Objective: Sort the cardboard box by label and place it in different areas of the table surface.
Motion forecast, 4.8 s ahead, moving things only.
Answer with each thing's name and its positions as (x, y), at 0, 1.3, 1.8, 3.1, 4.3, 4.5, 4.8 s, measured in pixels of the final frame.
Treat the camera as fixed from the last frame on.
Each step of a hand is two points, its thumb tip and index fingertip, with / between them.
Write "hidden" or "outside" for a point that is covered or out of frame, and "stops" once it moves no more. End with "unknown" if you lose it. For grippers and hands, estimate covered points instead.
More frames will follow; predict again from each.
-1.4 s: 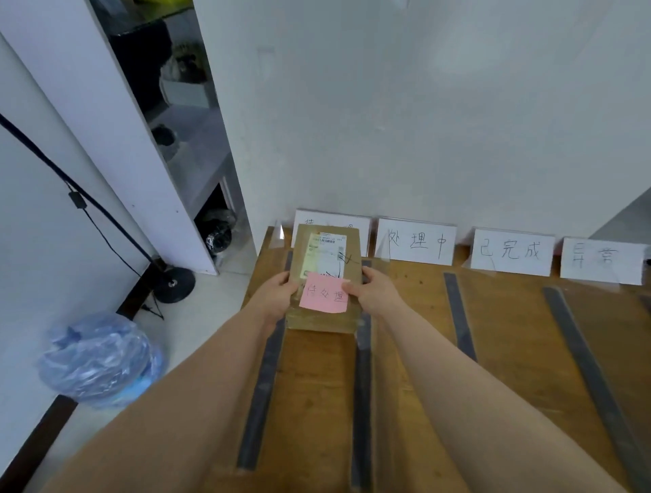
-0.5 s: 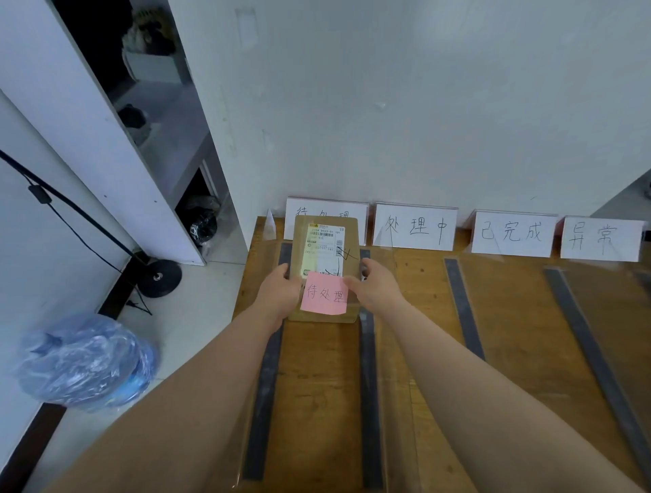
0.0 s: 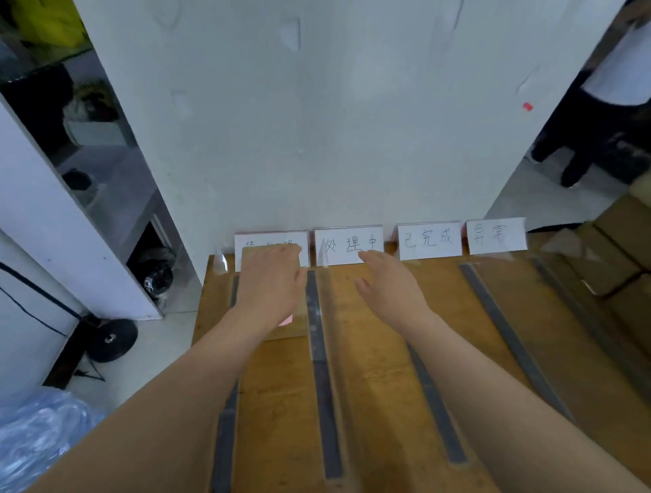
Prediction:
cardboard box with green note: hidden outside outside outside outside outside (578, 458)
left hand: (300, 262)/(299, 251) outside outside outside outside outside (554, 486)/(429, 446)
right hand: (358, 275)/(361, 249) outside outside outside outside/(616, 455) outside/(567, 407) (585, 444)/(517, 369)

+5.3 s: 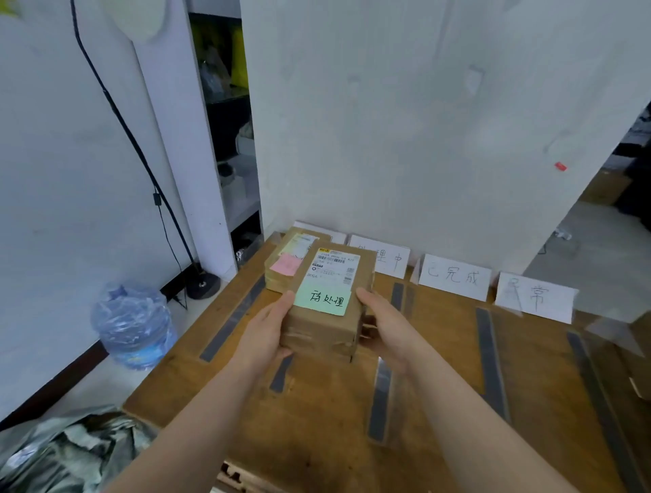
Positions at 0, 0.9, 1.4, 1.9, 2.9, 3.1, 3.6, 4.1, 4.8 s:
cardboard box with green note: (330, 299) (266, 320) (272, 314) (268, 310) stops
left hand: (291, 292)/(295, 299) (230, 306)/(237, 313) (241, 311)/(245, 308) (245, 301)/(250, 293) outside outside outside outside outside
right hand: (354, 291)/(349, 290) (272, 311)/(277, 310) (278, 314)/(288, 307) (276, 304)/(289, 297) outside outside outside outside outside

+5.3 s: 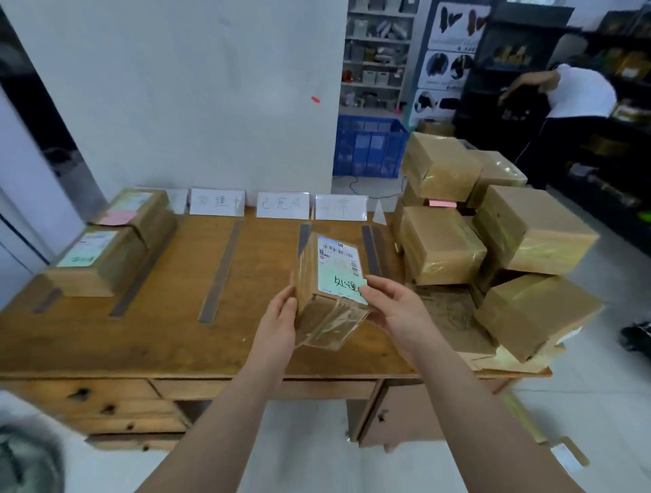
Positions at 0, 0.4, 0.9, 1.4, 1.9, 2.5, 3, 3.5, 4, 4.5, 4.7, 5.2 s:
small cardboard box with green note: (330, 291) (212, 276) (164, 243) (190, 208) (202, 215) stops
left hand: (290, 295)/(293, 285) (174, 256)/(201, 272) (127, 229)/(144, 239) (166, 202)/(171, 202) (184, 208)/(189, 210) (188, 209)/(188, 208) (190, 193)/(190, 184) (229, 189)/(238, 180) (364, 236)/(373, 219) (495, 264)/(486, 245) (511, 242)/(498, 226) (530, 211)/(503, 213)
right hand: (360, 288)/(361, 278) (233, 264)/(239, 254) (173, 231)/(178, 230) (196, 202)/(203, 204) (209, 210)/(210, 211) (212, 212)/(212, 212) (210, 194)/(218, 190) (255, 198)/(270, 190) (411, 257)/(437, 250) (582, 306)/(595, 304) (593, 283)/(603, 281) (600, 237)/(577, 251)

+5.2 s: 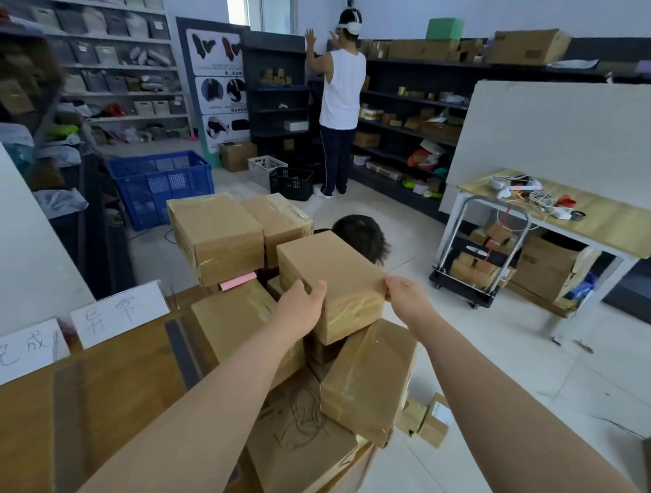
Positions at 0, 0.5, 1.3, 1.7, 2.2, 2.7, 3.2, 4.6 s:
yellow-taped cardboard box with green note: (332, 285) (317, 268) (69, 448) outside hidden hidden hidden hidden
left hand: (322, 278)/(301, 278) (291, 286)/(264, 277) outside/(59, 471) outside unknown
right hand: (390, 279)/(379, 296) (354, 262)/(340, 263) (150, 423)/(142, 423) outside outside unknown

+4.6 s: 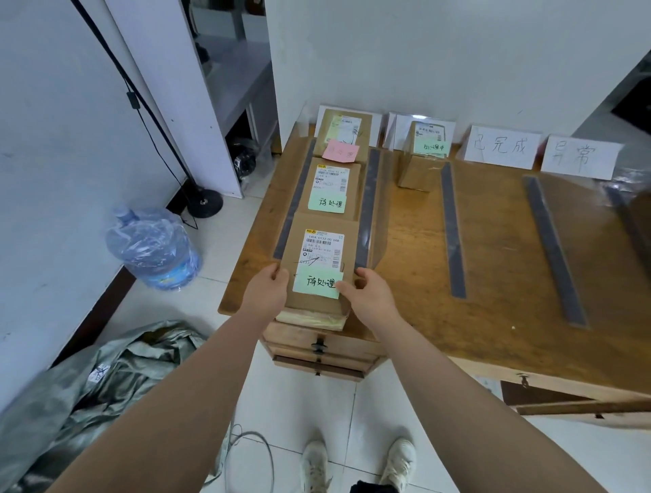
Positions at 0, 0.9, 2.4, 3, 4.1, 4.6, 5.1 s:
clear-taped cardboard box with green note: outside outside outside outside (628, 200) (555, 199) (459, 202)
left hand: (283, 268)/(292, 270) outside outside outside outside/(638, 194) (564, 186)/(576, 197) (445, 191)/(454, 185)
right hand: (339, 281)/(353, 268) outside outside outside outside (635, 187)/(623, 185) (511, 191)/(504, 186)

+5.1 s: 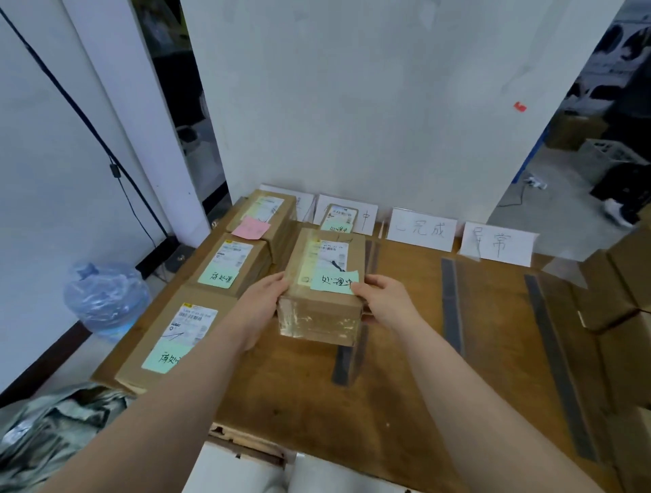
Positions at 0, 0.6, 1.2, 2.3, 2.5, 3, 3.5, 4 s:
clear-taped cardboard box with green note: (324, 286) (321, 291) (322, 286) (311, 283) stops
left hand: (286, 278)/(297, 273) (292, 287)/(292, 280) (293, 291)/(287, 276) (375, 267)/(371, 244) (465, 308)/(458, 277) outside outside outside
right hand: (351, 282)/(359, 275) (340, 293)/(347, 286) (341, 294)/(348, 288) (432, 287)/(448, 268) (540, 346)/(559, 322) outside outside outside

